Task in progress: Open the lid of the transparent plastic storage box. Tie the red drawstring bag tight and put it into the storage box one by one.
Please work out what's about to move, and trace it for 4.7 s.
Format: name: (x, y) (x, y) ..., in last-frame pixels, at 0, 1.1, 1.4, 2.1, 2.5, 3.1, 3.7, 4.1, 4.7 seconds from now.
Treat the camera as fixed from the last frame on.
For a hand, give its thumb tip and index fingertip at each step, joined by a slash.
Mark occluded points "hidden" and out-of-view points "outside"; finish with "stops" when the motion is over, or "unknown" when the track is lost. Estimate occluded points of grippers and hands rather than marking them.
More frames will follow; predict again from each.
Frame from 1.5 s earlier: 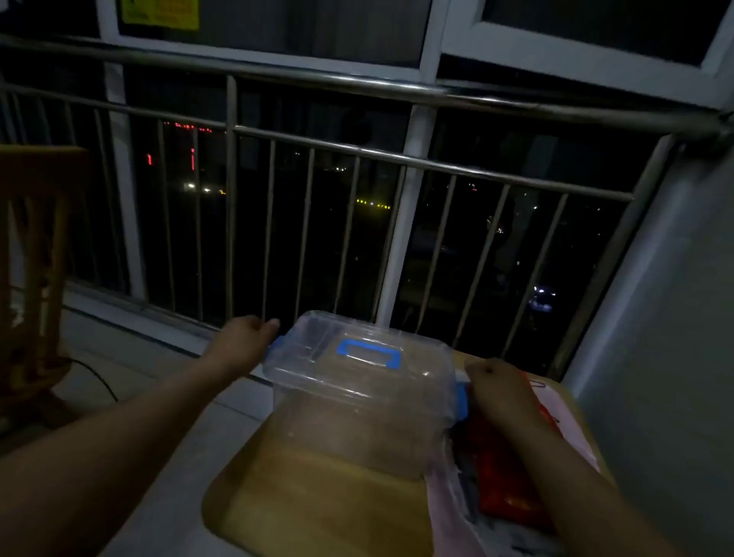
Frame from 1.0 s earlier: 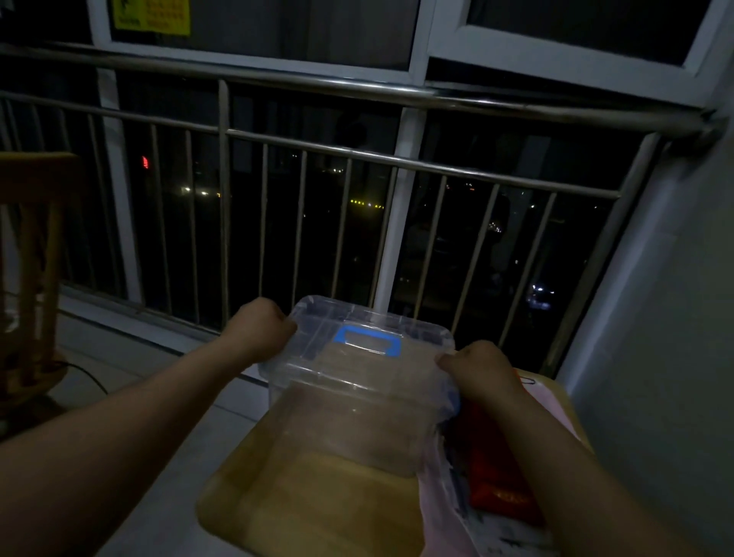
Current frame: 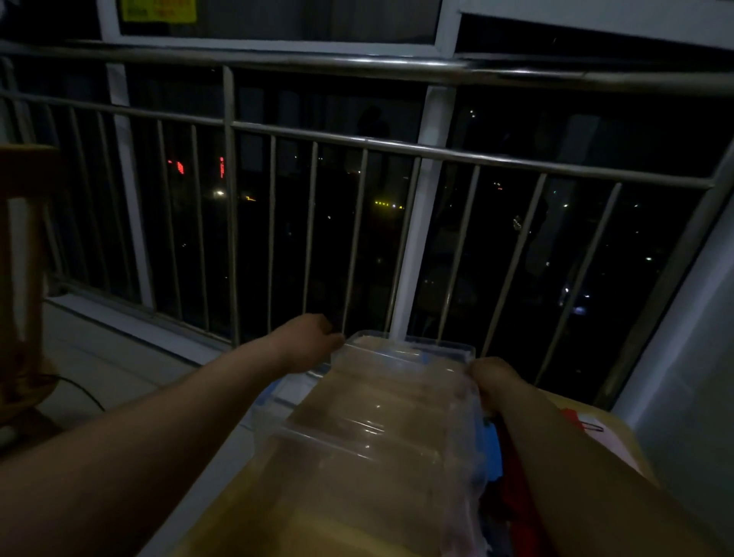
clear storage box with blue latches: (369, 454) (336, 479) (360, 459) (328, 454) (328, 441) stops
red drawstring bag with gold emblem: (628, 523) (628, 523) (628, 523) (628, 523) (628, 523) (628, 523) (625, 478) (530, 499) outside
stack of white and pink cloth bags: (562, 505) (562, 505) (562, 505) (562, 505) outside outside stops
left hand: (341, 335)/(331, 344) (248, 412)/(239, 412) (274, 425)/(275, 418) (300, 378)/(287, 355) (551, 480)/(535, 443) (535, 508)/(505, 471) (558, 460)/(560, 508) (517, 479)/(532, 470) (522, 509)/(537, 506)
right hand: (466, 374)/(463, 382) (401, 458)/(430, 416) (418, 471)/(427, 421) (444, 450)/(459, 413) (648, 492)/(632, 503) outside/(579, 510) (638, 504)/(612, 490) (608, 509)/(589, 484) (562, 527)/(540, 510)

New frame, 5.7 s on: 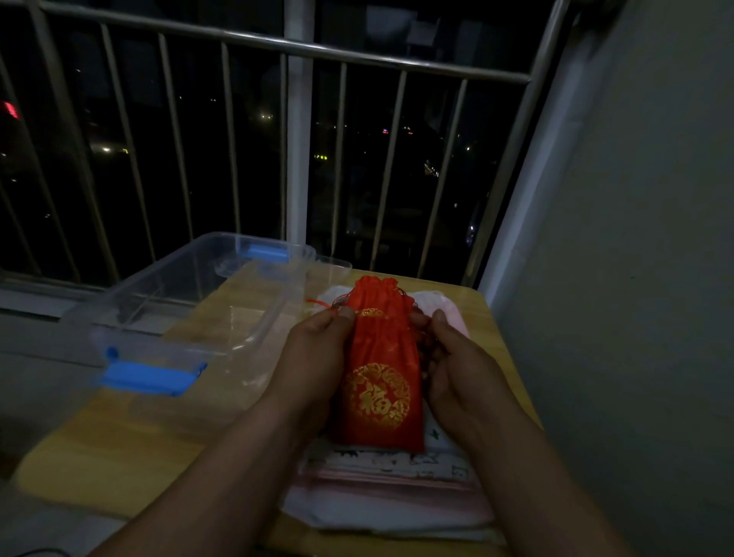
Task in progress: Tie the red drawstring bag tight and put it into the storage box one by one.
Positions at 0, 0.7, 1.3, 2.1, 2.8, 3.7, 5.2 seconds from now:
red drawstring bag with gold emblem: (380, 385) (384, 393) (379, 397) (392, 390) (386, 426) stops
left hand: (351, 308)/(374, 322) (352, 310)/(373, 318) (346, 314)/(368, 320) (326, 312)/(355, 318) (412, 327)/(421, 338) (370, 290)/(393, 309) (396, 356)/(384, 360)
right hand: (432, 312)/(402, 321) (418, 317)/(396, 310) (429, 313)/(433, 351) (487, 315)/(490, 333) (422, 286)/(412, 287) (397, 340)/(389, 346) (400, 345)/(394, 348)

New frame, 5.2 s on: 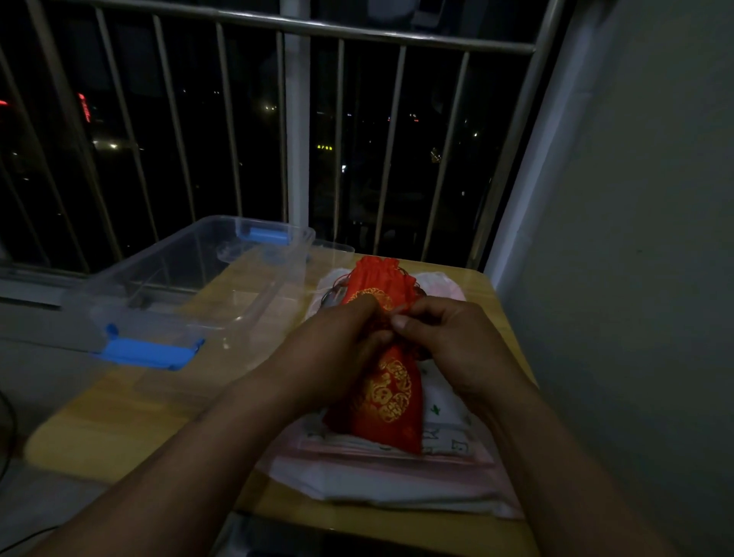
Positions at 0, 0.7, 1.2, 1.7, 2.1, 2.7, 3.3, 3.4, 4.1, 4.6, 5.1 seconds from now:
red drawstring bag with gold emblem: (380, 394) (384, 392) (381, 397) (379, 402) (379, 403) (380, 404) (381, 405) (380, 404) (381, 396) (393, 380) (402, 361)
left hand: (392, 330)/(380, 334) (390, 332)/(383, 312) (385, 313)/(381, 345) (389, 330)/(389, 354) (390, 333)/(388, 342) (396, 340)/(390, 341) (396, 334)/(385, 339) (393, 333)/(381, 336) (390, 327)/(376, 333) (385, 324)/(373, 331) (390, 315)/(385, 335)
right hand: (396, 319)/(390, 321) (401, 316)/(400, 327) (400, 322)/(398, 329) (398, 323)/(393, 333) (401, 325)/(396, 328) (403, 327)/(398, 329) (402, 325)/(397, 326) (401, 325)/(394, 325) (411, 314)/(405, 317) (426, 308)/(415, 315) (424, 292)/(412, 296)

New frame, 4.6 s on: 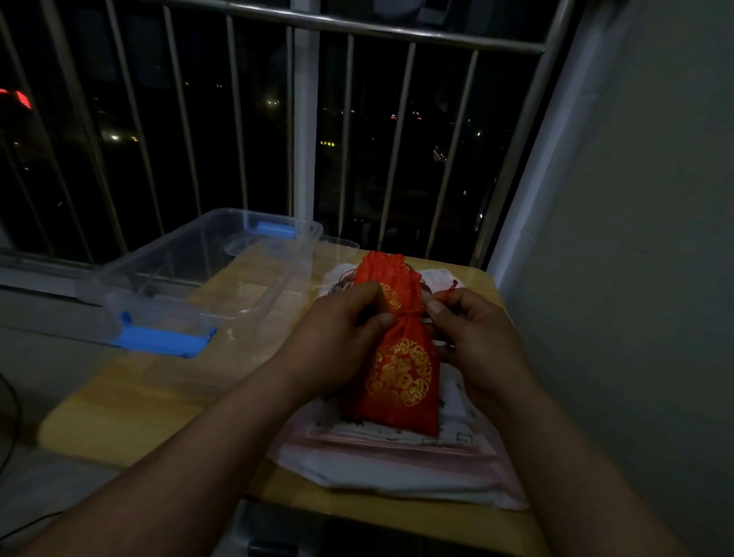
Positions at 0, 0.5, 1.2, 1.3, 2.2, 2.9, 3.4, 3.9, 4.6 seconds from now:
red drawstring bag with gold emblem: (398, 372) (408, 354) (303, 212) (254, 221) (226, 331) stops
red drawstring bag with gold emblem: (387, 281) (387, 281) (387, 281) (387, 281) (387, 281) (390, 294) (395, 336) (406, 336) (391, 349)
left hand: (391, 317)/(379, 324) (397, 308)/(391, 328) (340, 288)/(357, 280) (340, 288)/(355, 285) (361, 313)/(356, 322) (362, 280)/(362, 296) (386, 309)/(390, 292) (386, 268)/(404, 290) (351, 270)/(380, 283)
right hand: (432, 302)/(421, 309) (431, 286)/(419, 290) (308, 200)/(306, 220) (272, 187)/(275, 223) (406, 321)/(412, 314) (412, 295)/(405, 290) (418, 290)/(403, 290) (421, 290)/(404, 288) (448, 282)/(406, 291)

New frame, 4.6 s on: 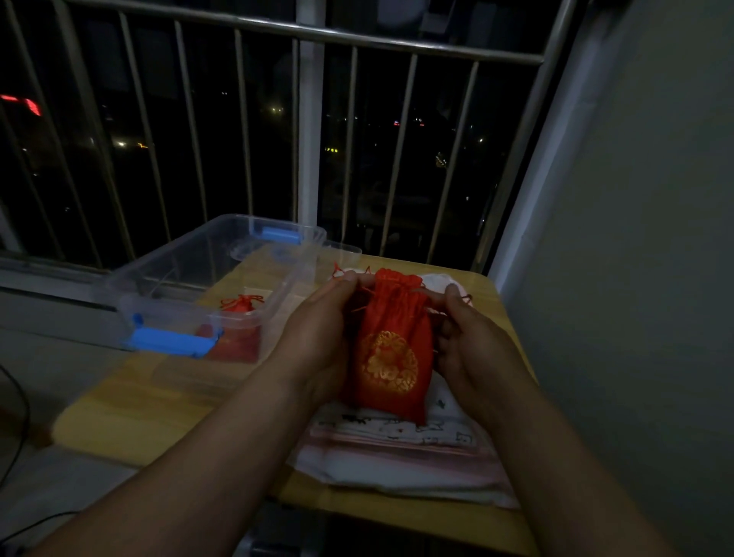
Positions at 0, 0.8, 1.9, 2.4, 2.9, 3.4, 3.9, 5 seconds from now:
red drawstring bag with gold emblem: (392, 350) (383, 377) (386, 385) (385, 384) (385, 397) (384, 400) (389, 388) (387, 389)
left hand: (354, 275)/(382, 287) (332, 280)/(337, 295) (390, 285)/(401, 302) (383, 282)/(402, 298) (383, 259)/(403, 277) (399, 271)/(415, 284) (412, 292)/(406, 308) (406, 331)/(399, 331)
right hand: (448, 286)/(408, 295) (474, 297)/(483, 325) (409, 322)/(397, 326) (406, 319)/(397, 324) (393, 337)/(386, 342) (389, 331)/(380, 344) (412, 321)/(403, 327) (414, 324)/(410, 324)

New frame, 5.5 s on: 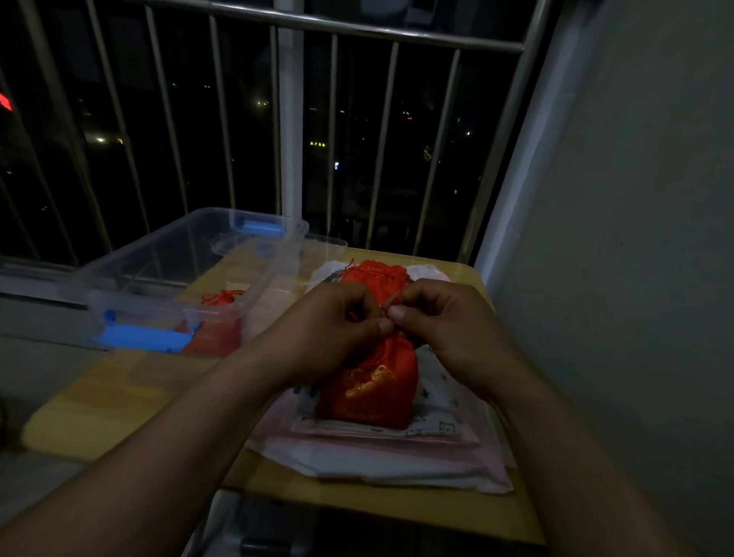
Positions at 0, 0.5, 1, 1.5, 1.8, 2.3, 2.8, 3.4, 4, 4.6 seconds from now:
red drawstring bag with gold emblem: (370, 380) (371, 377) (391, 372) (406, 356) (401, 348) (385, 317) (331, 226) (169, 356) stops
red drawstring bag with gold emblem: (377, 283) (377, 283) (377, 283) (377, 283) (377, 283) (377, 283) (377, 283) (305, 288) (364, 296) (385, 291)
left hand: (386, 321)/(375, 328) (381, 308)/(380, 321) (383, 307)/(374, 318) (379, 306)/(371, 317) (407, 315)/(398, 333) (356, 276)/(373, 292) (325, 303)/(338, 283) (317, 301)/(343, 286) (353, 306)/(351, 311) (355, 263)/(367, 292)
right hand: (394, 309)/(390, 315) (384, 304)/(381, 306) (392, 295)/(382, 306) (418, 284)/(407, 295) (419, 277)/(411, 286) (395, 300)/(391, 317) (340, 214)/(333, 229) (369, 253)/(362, 281) (398, 313)/(392, 315) (409, 305)/(399, 291)

